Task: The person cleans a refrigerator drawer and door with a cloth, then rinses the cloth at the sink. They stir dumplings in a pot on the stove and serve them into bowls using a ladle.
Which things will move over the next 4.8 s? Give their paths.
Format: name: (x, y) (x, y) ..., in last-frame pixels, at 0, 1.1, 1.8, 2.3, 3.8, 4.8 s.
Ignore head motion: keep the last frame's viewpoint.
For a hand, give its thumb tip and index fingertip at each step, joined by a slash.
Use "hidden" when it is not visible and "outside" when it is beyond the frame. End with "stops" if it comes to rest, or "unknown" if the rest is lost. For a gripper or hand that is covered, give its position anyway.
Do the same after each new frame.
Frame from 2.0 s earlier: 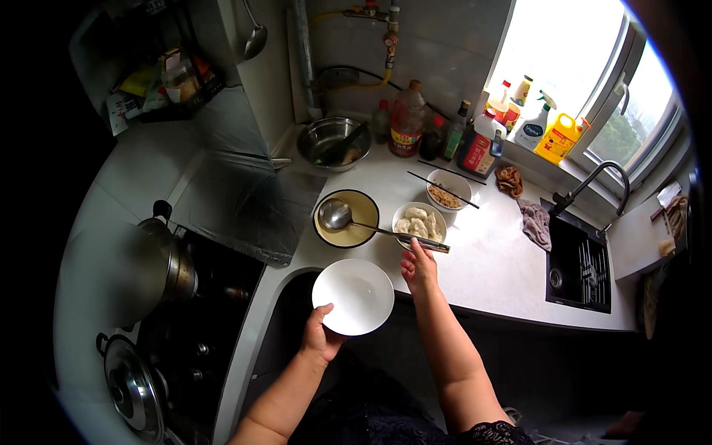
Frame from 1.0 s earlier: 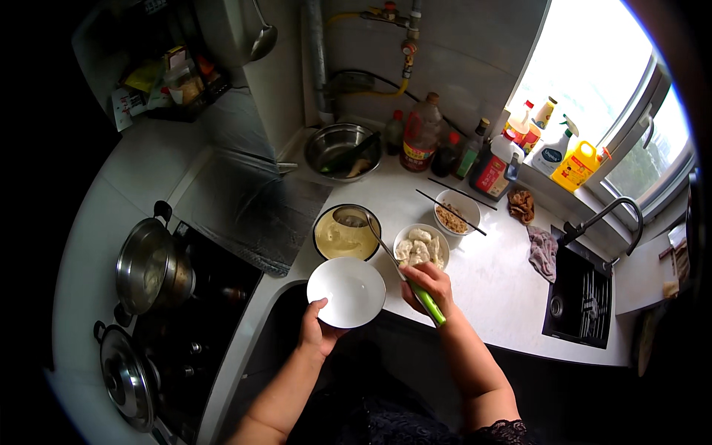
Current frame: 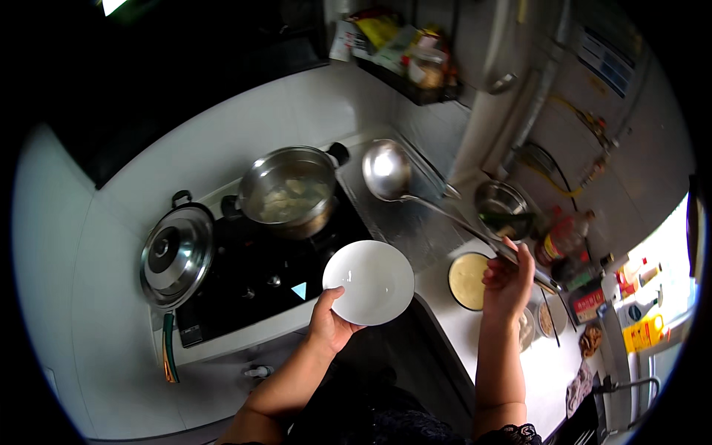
white bowl: (368, 283) (269, 261) (262, 265) (264, 266) (262, 258) (261, 246)
steel ladle with green handle: (447, 215) (305, 188) (306, 195) (322, 213) (337, 182) (306, 206)
left hand: (340, 288)/(355, 276) (248, 275)/(260, 265) (243, 282)/(253, 270) (245, 285)/(257, 271) (245, 276)/(256, 264) (249, 269)/(254, 252)
right hand: (528, 247)/(504, 241) (301, 176)/(315, 179) (313, 169)/(322, 184) (332, 202)/(337, 201) (362, 149)/(359, 161) (331, 240)/(332, 213)

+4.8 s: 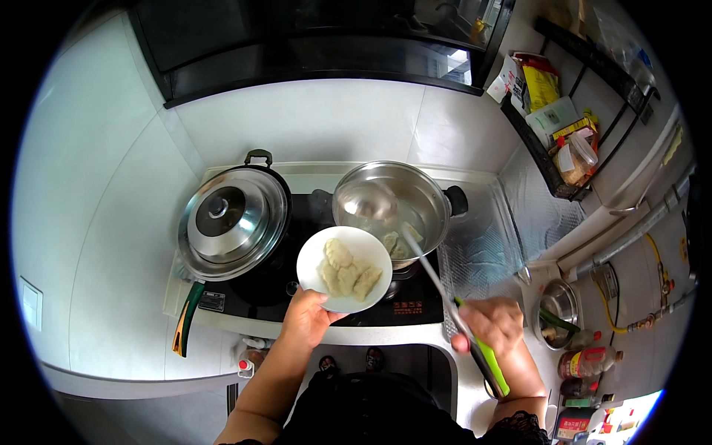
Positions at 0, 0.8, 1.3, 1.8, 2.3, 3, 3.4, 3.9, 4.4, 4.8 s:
white bowl: (344, 269) (331, 283) (329, 284) (331, 282) (336, 288) (337, 292) (341, 291) (345, 285) stops
steel ladle with green handle: (428, 270) (441, 238) (416, 230) (419, 224) (426, 262) (429, 282) (446, 246) (462, 236) (426, 291) (435, 238)
left hand: (322, 293)/(330, 268) (306, 306)/(316, 285) (305, 308)/(315, 285) (308, 307)/(320, 284) (310, 311)/(324, 289) (312, 314)/(325, 294) (316, 311)/(327, 291) (321, 306)/(332, 284) stops
right hand: (449, 335)/(464, 309) (455, 224)/(460, 235) (435, 217)/(434, 229) (445, 214)/(440, 224) (442, 269)/(448, 264) (444, 306)/(452, 294) (484, 233)/(476, 242) (517, 229)/(504, 233) (463, 350)/(474, 327) (438, 267)/(446, 251)

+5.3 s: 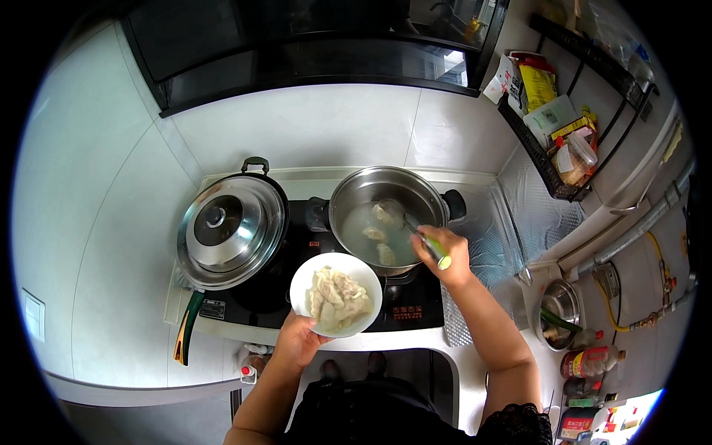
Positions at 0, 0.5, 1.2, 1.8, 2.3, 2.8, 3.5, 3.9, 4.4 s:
steel ladle with green handle: (412, 228) (419, 241) (423, 243) (425, 254) (435, 274) (439, 237) (430, 263) (429, 290) (453, 239)
right hand: (415, 238)/(424, 229) (438, 230)/(437, 232) (447, 226)/(446, 233) (454, 256)/(454, 250) (459, 296)/(464, 282) (470, 217)/(467, 223) (454, 276)/(459, 262) (445, 313)/(449, 298) (515, 235)/(501, 237)

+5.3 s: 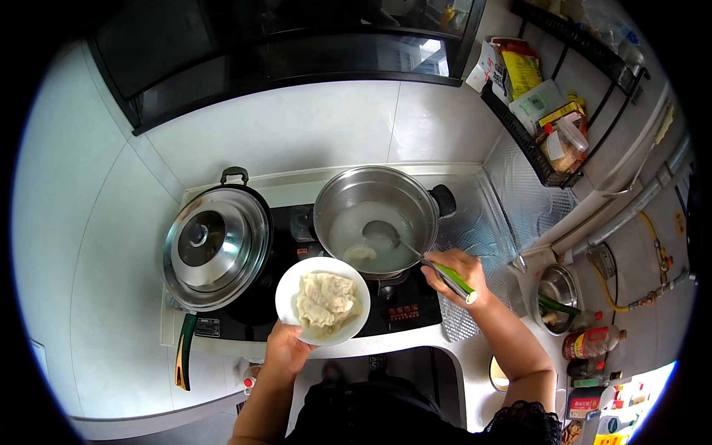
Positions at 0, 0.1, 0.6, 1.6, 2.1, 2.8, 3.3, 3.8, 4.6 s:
white bowl: (323, 301) (323, 301) (322, 303) (330, 311) (331, 311) (351, 316) (416, 328) (473, 337) (483, 309)
steel ladle with green handle: (415, 253) (411, 252) (410, 252) (419, 302) (440, 271) (435, 322) (501, 340) (514, 383) (543, 396)
left hand: (297, 326)/(307, 300) (297, 327)/(306, 300) (297, 330)/(306, 304) (303, 334)/(312, 307) (304, 334)/(312, 308) (319, 336)/(334, 310) (376, 340)/(392, 313) (447, 339)/(457, 328) (463, 316)/(461, 312)
right hand: (427, 269)/(433, 254) (423, 263)/(430, 249) (441, 244)/(437, 246) (438, 332)/(445, 316) (476, 282)/(476, 271) (481, 376)/(488, 347) (542, 397)/(543, 376) (531, 427)/(526, 416) (550, 425)/(550, 419)

